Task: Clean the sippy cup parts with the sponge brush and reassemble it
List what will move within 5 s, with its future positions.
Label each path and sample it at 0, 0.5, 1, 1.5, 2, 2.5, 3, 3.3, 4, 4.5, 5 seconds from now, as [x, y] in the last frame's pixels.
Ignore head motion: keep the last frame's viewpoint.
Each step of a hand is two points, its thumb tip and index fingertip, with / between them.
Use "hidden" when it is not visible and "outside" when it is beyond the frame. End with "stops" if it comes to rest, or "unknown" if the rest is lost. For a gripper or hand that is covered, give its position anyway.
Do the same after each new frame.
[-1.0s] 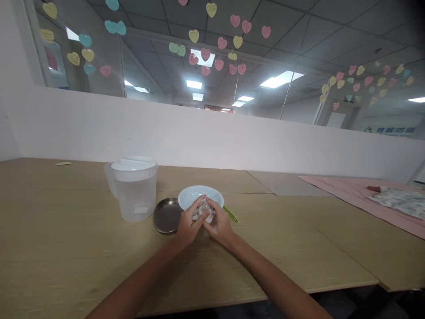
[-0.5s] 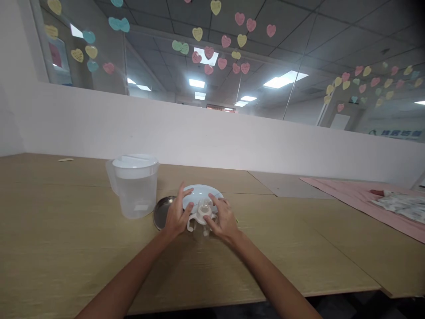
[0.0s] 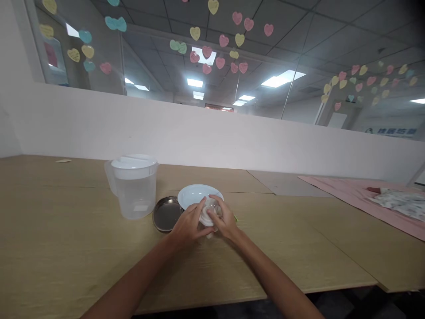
clear dome cap: [212, 206] [226, 191] [214, 201] hidden hidden hidden hidden hidden hidden hidden hidden
right hand: [209, 211]/[209, 198] [223, 200]/[229, 186] [218, 211]/[206, 201] [215, 207]/[204, 202] [212, 207]/[207, 206] [206, 215]/[209, 197] [208, 215]/[208, 198] [207, 216]/[206, 199] [212, 213]/[212, 189] [224, 200]/[224, 189] [218, 208]/[215, 194]

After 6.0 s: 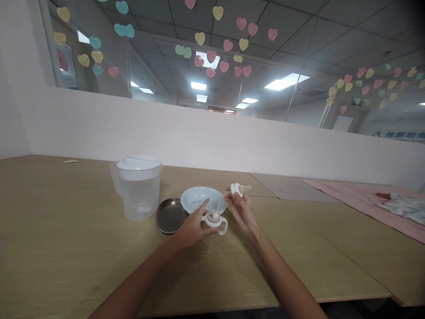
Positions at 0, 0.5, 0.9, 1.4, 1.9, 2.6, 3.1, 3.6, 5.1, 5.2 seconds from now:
clear plastic pitcher with white lid: [140, 189] [140, 189] [140, 189] [140, 189] [140, 189] [140, 189] [138, 188] hidden [170, 182] [175, 183]
white screw ring: [236, 190] [233, 192] [223, 197] [217, 201] [221, 202] [219, 208] [205, 210] stops
clear silicone nipple: [245, 189] [240, 191] [228, 193] [218, 198] [219, 200] [196, 205] stops
thin straw with white weight: [217, 213] [218, 201] [214, 204] hidden hidden hidden hidden hidden hidden hidden
left hand: [219, 231]/[209, 199] [218, 228]/[210, 200] [218, 229]/[212, 201] [213, 214]/[210, 194] [215, 196]/[219, 198] [187, 201]/[188, 192] [151, 188]/[110, 184] unknown
right hand: [235, 193]/[232, 185] [229, 194]/[230, 191] [220, 198]/[218, 197] [214, 205]/[216, 191] [219, 209]/[219, 195] [214, 208]/[217, 205] [223, 202]/[219, 202] [221, 210]/[219, 219] [218, 211]/[219, 220] [218, 210]/[219, 220]

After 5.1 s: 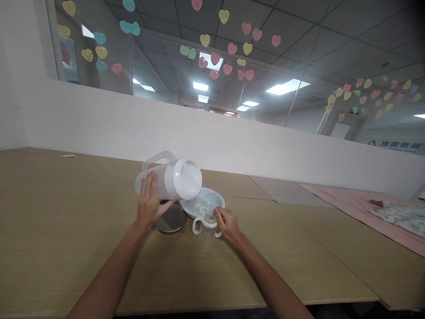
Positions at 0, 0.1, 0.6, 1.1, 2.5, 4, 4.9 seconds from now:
clear plastic pitcher with white lid: [170, 181] [175, 183] [182, 191] [140, 184] [139, 187] stops
yellow sponge brush with green handle: hidden hidden hidden hidden hidden [232, 199] [201, 199]
left hand: [176, 198]/[158, 175] [178, 201]/[160, 176] [180, 207]/[169, 183] [159, 187]/[122, 179] [199, 209]/[199, 210] [184, 208]/[190, 200] [192, 201]/[192, 198]
right hand: [216, 211]/[217, 221] [216, 211]/[217, 221] [216, 211]/[217, 221] [215, 211]/[214, 220] [228, 216]/[227, 215] [241, 209]/[240, 207] [219, 205]/[220, 209]

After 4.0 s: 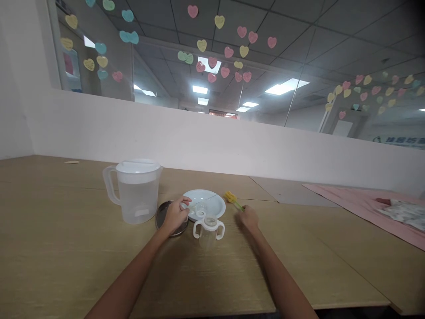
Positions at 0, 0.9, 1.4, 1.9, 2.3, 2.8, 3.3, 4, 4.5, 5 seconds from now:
clear dome cap: [212, 206] [212, 206] [212, 206] [212, 206] [212, 206] [212, 206] [212, 206] [212, 206] [200, 201] [186, 198]
thin straw with white weight: [186, 206] [185, 203] [189, 198] [183, 197] [185, 199] [181, 201] [174, 207] hidden hidden hidden
yellow sponge brush with green handle: [234, 201] [202, 201] [208, 194] [200, 211] [204, 204] [205, 205] [216, 186] [216, 189] [216, 187] [207, 196]
left hand: [185, 211]/[191, 203] [192, 204]/[192, 200] [190, 199]/[188, 194] [182, 194]/[183, 190] [183, 194]/[183, 189] [177, 191]/[174, 186] [175, 207]/[174, 206] [204, 208]/[201, 212] [201, 206]/[199, 198] [192, 202]/[188, 187]
right hand: [242, 211]/[242, 208] [219, 208]/[221, 211] [223, 204]/[226, 208] [218, 208]/[225, 216] [221, 205]/[228, 214] [222, 205]/[228, 212] [231, 197]/[232, 199] [231, 198]/[232, 199] [231, 198]/[233, 199] [228, 201]/[228, 201]

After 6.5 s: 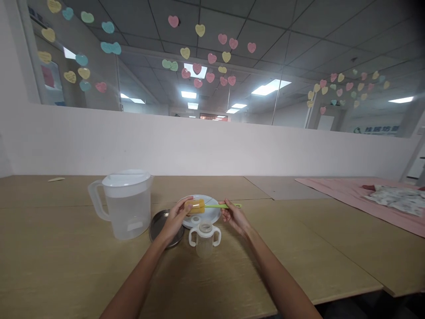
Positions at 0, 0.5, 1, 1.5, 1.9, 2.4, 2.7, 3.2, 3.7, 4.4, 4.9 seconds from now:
clear dome cap: [195, 207] [198, 206] [193, 206] [193, 209] [188, 201] [184, 208] [176, 207] [164, 215] [162, 216] stops
yellow sponge brush with green handle: [204, 206] [208, 205] [204, 205] [210, 198] [214, 205] [209, 200] [211, 204] [213, 202] [212, 203] [211, 205] [213, 202]
left hand: [192, 206]/[194, 200] [197, 215]/[196, 200] [194, 214]/[193, 198] [195, 213]/[190, 199] [190, 207]/[181, 193] [192, 212]/[184, 192] [182, 208]/[175, 195] [164, 218]/[169, 206] [177, 210]/[184, 201] [184, 215]/[186, 215] [189, 211]/[191, 211]
right hand: [225, 199]/[219, 204] [227, 197]/[223, 203] [226, 198]/[221, 203] [232, 195]/[229, 198] [232, 197]/[230, 202] [230, 198]/[226, 201] [232, 197]/[228, 201] stops

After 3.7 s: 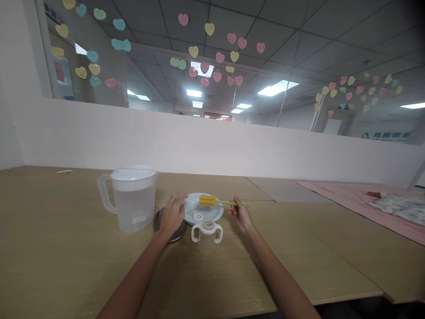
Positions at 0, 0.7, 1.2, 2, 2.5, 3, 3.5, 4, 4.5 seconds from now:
left hand: [180, 206]/[187, 197] [187, 211]/[189, 212] [192, 208]/[193, 208] [188, 209]/[190, 206] [186, 207]/[188, 204] [187, 209]/[190, 204] [186, 211]/[188, 211] [186, 214]/[190, 216] [185, 214]/[190, 215]

